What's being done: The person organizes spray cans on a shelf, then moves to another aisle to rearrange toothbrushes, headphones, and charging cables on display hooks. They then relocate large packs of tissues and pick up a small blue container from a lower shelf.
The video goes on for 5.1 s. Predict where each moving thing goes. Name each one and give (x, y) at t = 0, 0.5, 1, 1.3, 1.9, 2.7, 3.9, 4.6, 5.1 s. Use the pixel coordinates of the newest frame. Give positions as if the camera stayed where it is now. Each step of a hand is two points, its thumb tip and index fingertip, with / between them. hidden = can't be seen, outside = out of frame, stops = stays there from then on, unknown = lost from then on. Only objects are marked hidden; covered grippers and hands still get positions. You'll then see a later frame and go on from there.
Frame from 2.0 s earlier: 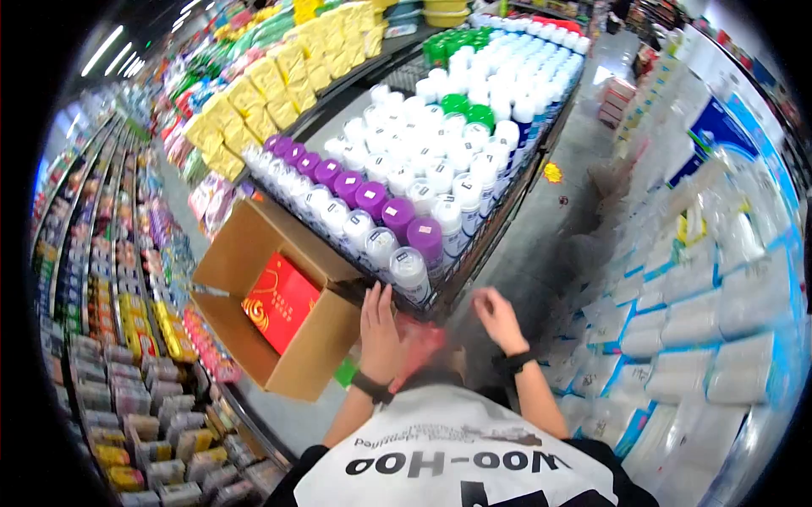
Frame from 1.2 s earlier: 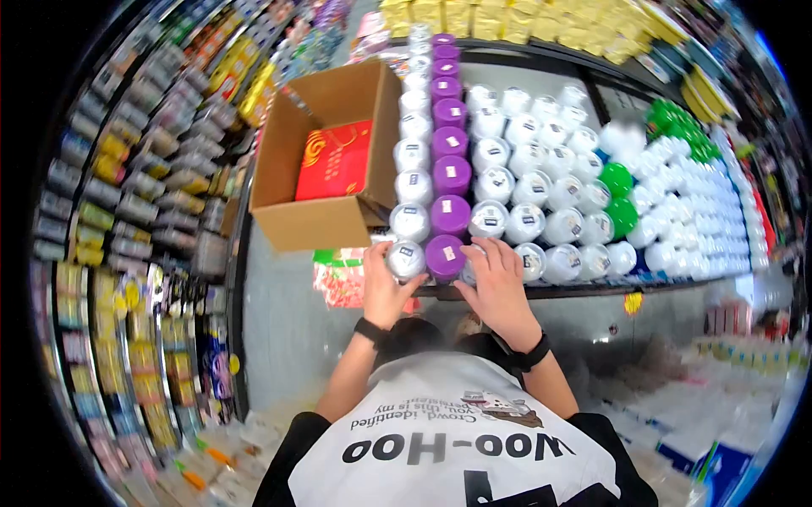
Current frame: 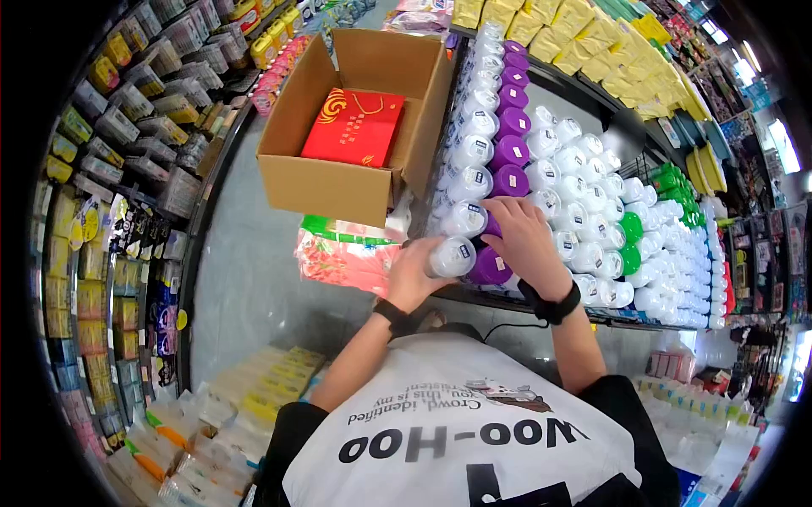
white spray can with clear cap: (449, 257) (434, 256) (431, 254) (434, 254) (442, 256) stops
left hand: (451, 280)/(439, 241) (414, 297)/(387, 254) (439, 288)/(426, 249) (442, 282)/(428, 242) (444, 280)/(432, 241) (450, 283)/(437, 220) (444, 279)/(440, 222) stops
right hand: (490, 239)/(488, 206) (484, 229)/(445, 206) (481, 225)/(445, 208) (477, 223)/(443, 207) (474, 233)/(441, 207) (483, 196)/(450, 173) (484, 157)/(453, 138) (488, 132)/(467, 111) (487, 132)/(469, 109)

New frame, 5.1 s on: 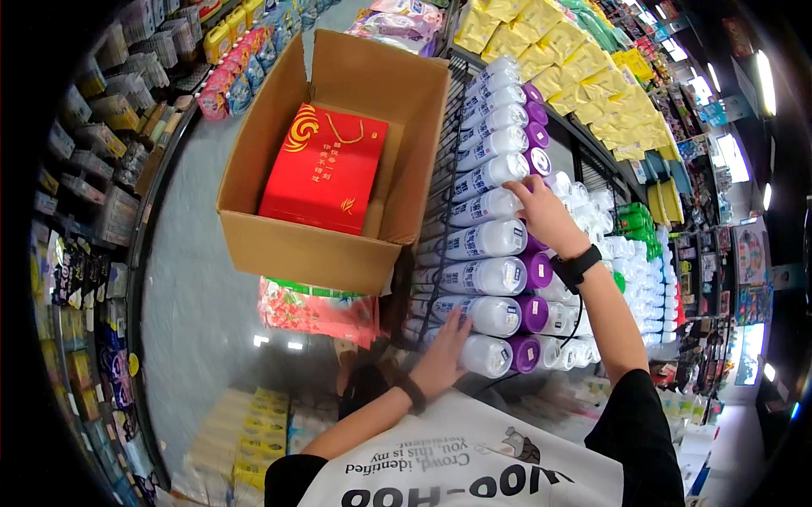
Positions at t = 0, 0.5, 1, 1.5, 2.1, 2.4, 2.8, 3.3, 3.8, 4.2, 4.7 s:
left hand: (468, 367)/(469, 317) (470, 367)/(465, 315) (475, 379)/(461, 321) (509, 386)/(531, 350) (531, 374)/(549, 348) (543, 379)/(564, 351) (554, 370)/(571, 349) (550, 368)/(567, 347) (585, 374)/(602, 354) (583, 366)/(597, 350) (584, 367)/(598, 350)
right hand: (521, 213)/(506, 185) (571, 296)/(575, 264) (523, 376)/(548, 342) (556, 375)/(584, 343) (545, 370)/(567, 345) (579, 359)/(594, 341) (564, 369)/(581, 346) (594, 362)/(606, 346) (605, 359)/(621, 340) (593, 361)/(607, 345) (601, 351)/(612, 334)

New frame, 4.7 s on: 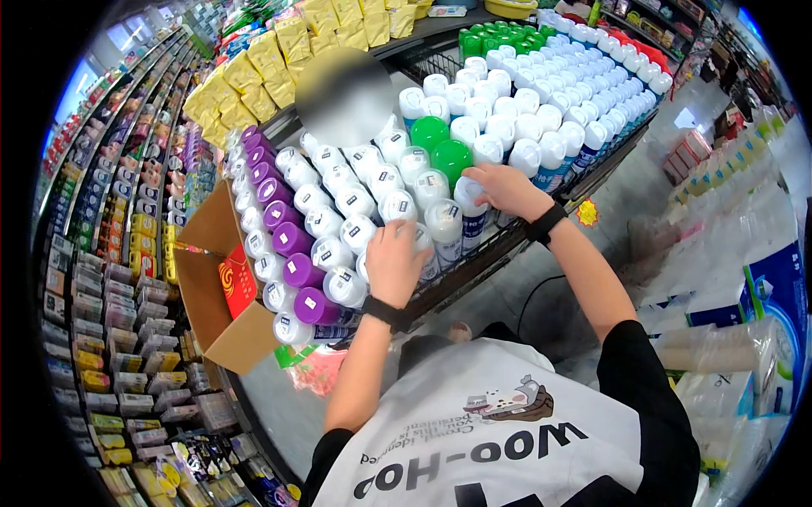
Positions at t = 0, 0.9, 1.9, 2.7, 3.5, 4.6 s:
blue spray can with white cap: (524, 161) (522, 166) (573, 134) stops
left hand: (426, 252)/(413, 224) (434, 247)/(415, 212) (479, 206)/(469, 170) (492, 211)/(477, 168) (511, 190)/(494, 158) (544, 170)/(528, 131)
right hand: (478, 203)/(466, 175) (534, 174)/(529, 136) (494, 171)/(487, 150) (517, 182)/(502, 147) (482, 148)/(469, 130) (562, 164)/(554, 130)

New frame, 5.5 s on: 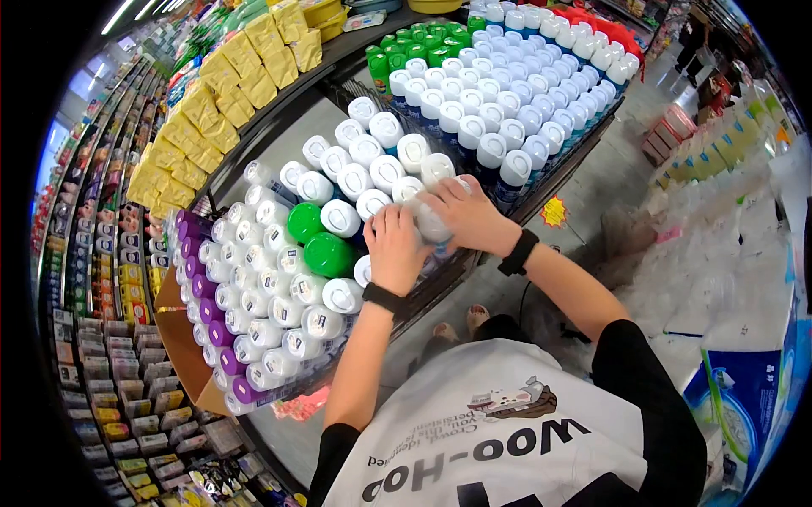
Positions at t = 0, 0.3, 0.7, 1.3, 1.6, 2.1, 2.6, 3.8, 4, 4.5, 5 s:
left hand: (428, 247)/(410, 208) (444, 237)/(427, 200) (448, 233)/(430, 204) (447, 236)/(431, 208) (443, 237)/(435, 206) (436, 239)/(445, 204) (444, 232)/(446, 190) (449, 228)/(452, 190) (447, 231)/(452, 193) stops
right hand: (450, 244)/(424, 197) (455, 274)/(465, 249) (433, 251)/(460, 235) (431, 252)/(459, 238) (436, 251)/(460, 239) (478, 235)/(490, 224) (470, 217)/(469, 179) (471, 221)/(466, 177) (468, 221)/(463, 174) (471, 220)/(460, 178) (471, 228)/(463, 179)

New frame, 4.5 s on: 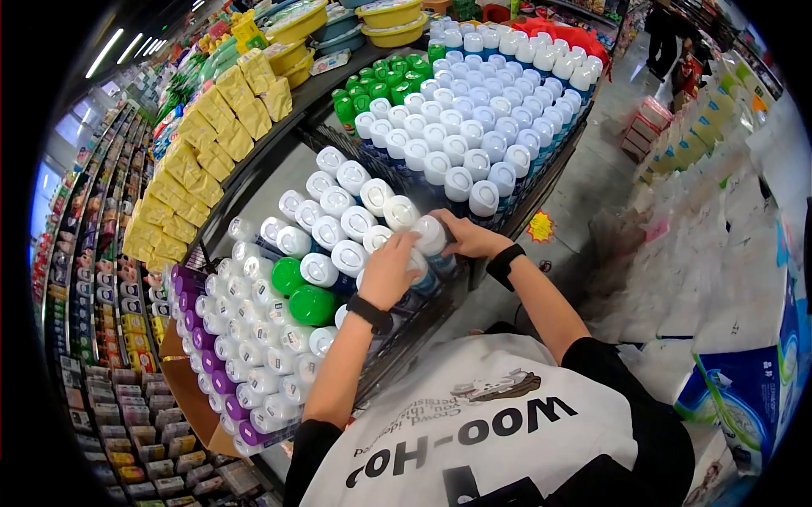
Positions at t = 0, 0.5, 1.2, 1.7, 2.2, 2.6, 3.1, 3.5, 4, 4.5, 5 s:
spray can with pale blue cap: (501, 179) (501, 179) (501, 179) (501, 179) (501, 179) (501, 179) (501, 179) (501, 179) (501, 179) (511, 164) (515, 167)
left hand: (418, 273)/(419, 237) (416, 271)/(421, 238) (496, 248)/(495, 229) (488, 240)/(477, 220) (499, 216)/(487, 186) (498, 206)/(487, 173) (509, 192)/(494, 156) (523, 176)/(512, 139) (531, 165)/(522, 133) (538, 151)/(520, 131) (534, 153)/(533, 129)
right hand: (442, 258)/(427, 218) (443, 265)/(430, 219) (480, 211)/(482, 178) (489, 214)/(475, 187) (517, 181)/(507, 156) (511, 182)/(493, 163) (521, 163)/(507, 139) (549, 143)/(538, 125) (574, 144)/(569, 125) (576, 115)/(570, 101) (570, 129)/(564, 120)

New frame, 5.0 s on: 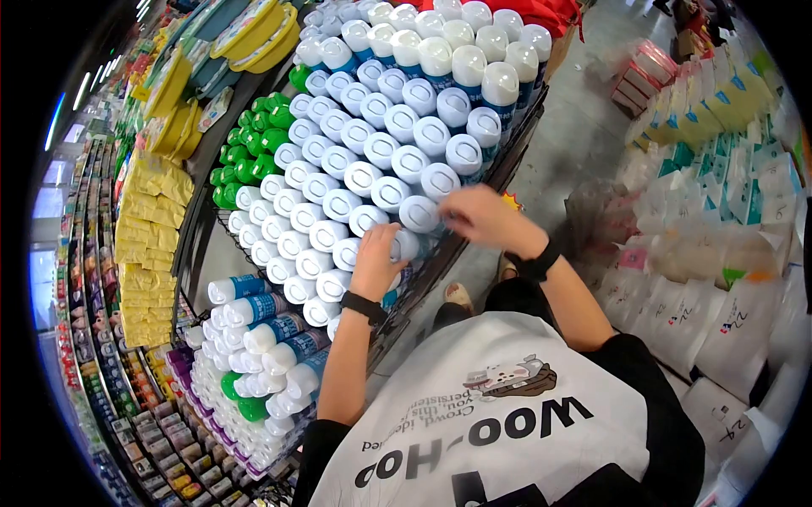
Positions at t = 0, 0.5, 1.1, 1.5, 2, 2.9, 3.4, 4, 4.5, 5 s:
left hand: (403, 262)/(398, 227) (402, 264)/(399, 229) (405, 261)/(393, 232) (404, 264)/(395, 231) (401, 272)/(396, 239) (409, 265)/(403, 230) (394, 257)/(394, 228) (388, 286)/(383, 242) (419, 251)/(389, 216) (430, 231)/(407, 197)
right hand: (452, 227)/(440, 215) (420, 267)/(425, 238) (417, 261)/(424, 243) (434, 253)/(436, 242) (425, 273)/(425, 238) (442, 272)/(451, 262) (462, 269)/(470, 263) (457, 271)/(455, 258) (458, 188)/(431, 169) (449, 188)/(421, 182)

